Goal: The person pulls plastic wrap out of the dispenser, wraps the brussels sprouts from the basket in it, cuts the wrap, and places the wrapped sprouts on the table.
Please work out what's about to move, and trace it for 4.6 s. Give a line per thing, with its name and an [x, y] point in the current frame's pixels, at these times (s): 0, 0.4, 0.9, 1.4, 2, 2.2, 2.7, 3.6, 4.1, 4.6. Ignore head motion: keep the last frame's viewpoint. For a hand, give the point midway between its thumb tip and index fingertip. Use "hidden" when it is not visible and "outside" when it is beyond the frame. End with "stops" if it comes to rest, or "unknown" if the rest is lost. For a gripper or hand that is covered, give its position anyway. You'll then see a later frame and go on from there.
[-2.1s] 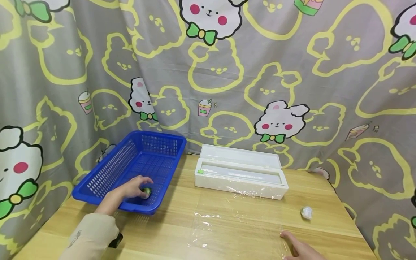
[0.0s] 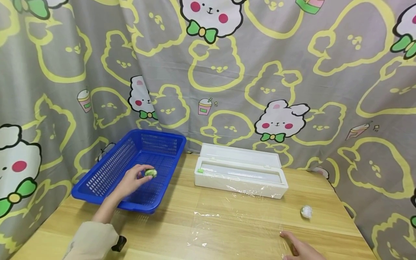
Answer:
green brussels sprout: [151, 173] [166, 176] [201, 199] [223, 228] [242, 231] [242, 232] [240, 232] stops
left hand: [152, 174] [168, 178] [202, 201] [226, 233] [247, 237] [246, 238] [243, 237] [196, 249] [195, 245] [199, 237]
right hand: [286, 248] [286, 248] [286, 248] [285, 248] [284, 248] [284, 248] [284, 249] [286, 248] [287, 259] [287, 252]

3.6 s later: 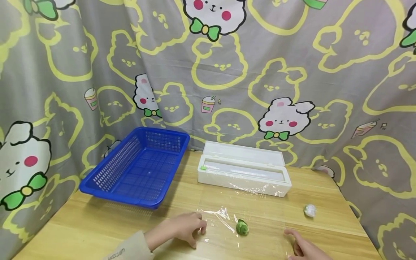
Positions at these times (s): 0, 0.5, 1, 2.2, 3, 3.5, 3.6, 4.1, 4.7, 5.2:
clear plastic wrap sheet: [242, 222] [243, 222] [242, 221] [243, 214] [244, 213] [244, 214] [244, 214] [245, 214] stops
left hand: [198, 245] [197, 240] [201, 233] [201, 216] [201, 215] [202, 220] [202, 220] [210, 223] [245, 228] [244, 226]
right hand: [288, 247] [288, 257] [289, 250] [286, 243] [286, 240] [283, 241] stops

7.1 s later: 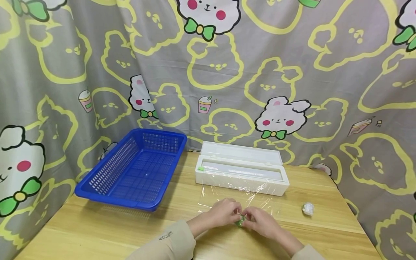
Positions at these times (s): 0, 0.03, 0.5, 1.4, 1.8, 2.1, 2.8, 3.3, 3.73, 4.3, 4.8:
green brussels sprout: [241, 221] [241, 220] [241, 216] [241, 213] [240, 209] [241, 208] [242, 205] [241, 203] [242, 201] [242, 197] [241, 197]
clear plastic wrap sheet: [242, 204] [242, 204] [242, 201] [242, 199] [241, 197] [241, 197] stops
left hand: [242, 219] [243, 219] [241, 218] [240, 211] [240, 213] [240, 211] [242, 207] [241, 206] [241, 203] [241, 199] [239, 197]
right hand: [241, 222] [241, 221] [243, 216] [243, 216] [243, 211] [243, 209] [244, 209] [243, 206] [244, 203] [243, 201] [243, 198]

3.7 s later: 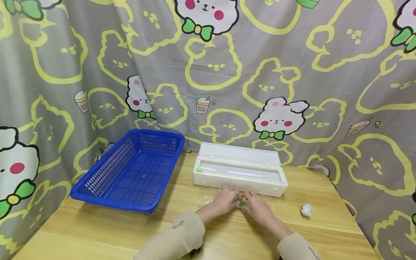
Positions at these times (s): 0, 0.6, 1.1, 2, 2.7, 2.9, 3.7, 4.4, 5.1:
clear plastic wrap sheet: [240, 196] [239, 195] [237, 195] [234, 197] [228, 196] [228, 196] [235, 202] stops
left hand: [239, 204] [240, 200] [238, 198] [229, 190] [204, 168] [203, 170] stops
right hand: [242, 204] [242, 202] [242, 199] [243, 199] [242, 199] [242, 200] [230, 188] [210, 175] [199, 171]

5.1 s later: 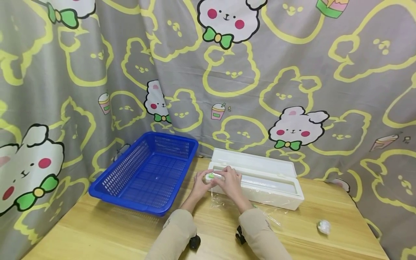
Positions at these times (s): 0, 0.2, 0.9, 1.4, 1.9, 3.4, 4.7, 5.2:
green sliding cutter on dispenser: [211, 176] [211, 175] [211, 176] [213, 176] [215, 177] [239, 181] [273, 189] [278, 190]
right hand: [213, 177] [213, 177] [212, 177] [215, 178] [217, 178] [241, 184] [274, 190] [282, 192]

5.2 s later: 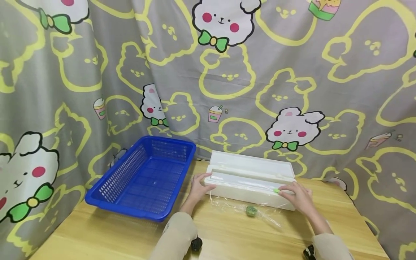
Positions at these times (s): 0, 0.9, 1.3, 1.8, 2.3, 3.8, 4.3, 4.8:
clear plastic wrap sheet: [247, 210] [247, 210] [247, 210] [247, 210] [247, 210] [261, 222] [260, 223] [264, 222]
green sliding cutter on dispenser: [276, 191] [292, 194] [293, 194] [299, 194] stops
left hand: [214, 181] [214, 181] [214, 181] [214, 181] [214, 181] [215, 193] [213, 198] [213, 201]
right hand: [280, 193] [295, 196] [299, 196] [322, 202] [315, 196] [291, 208] [290, 208] [288, 220]

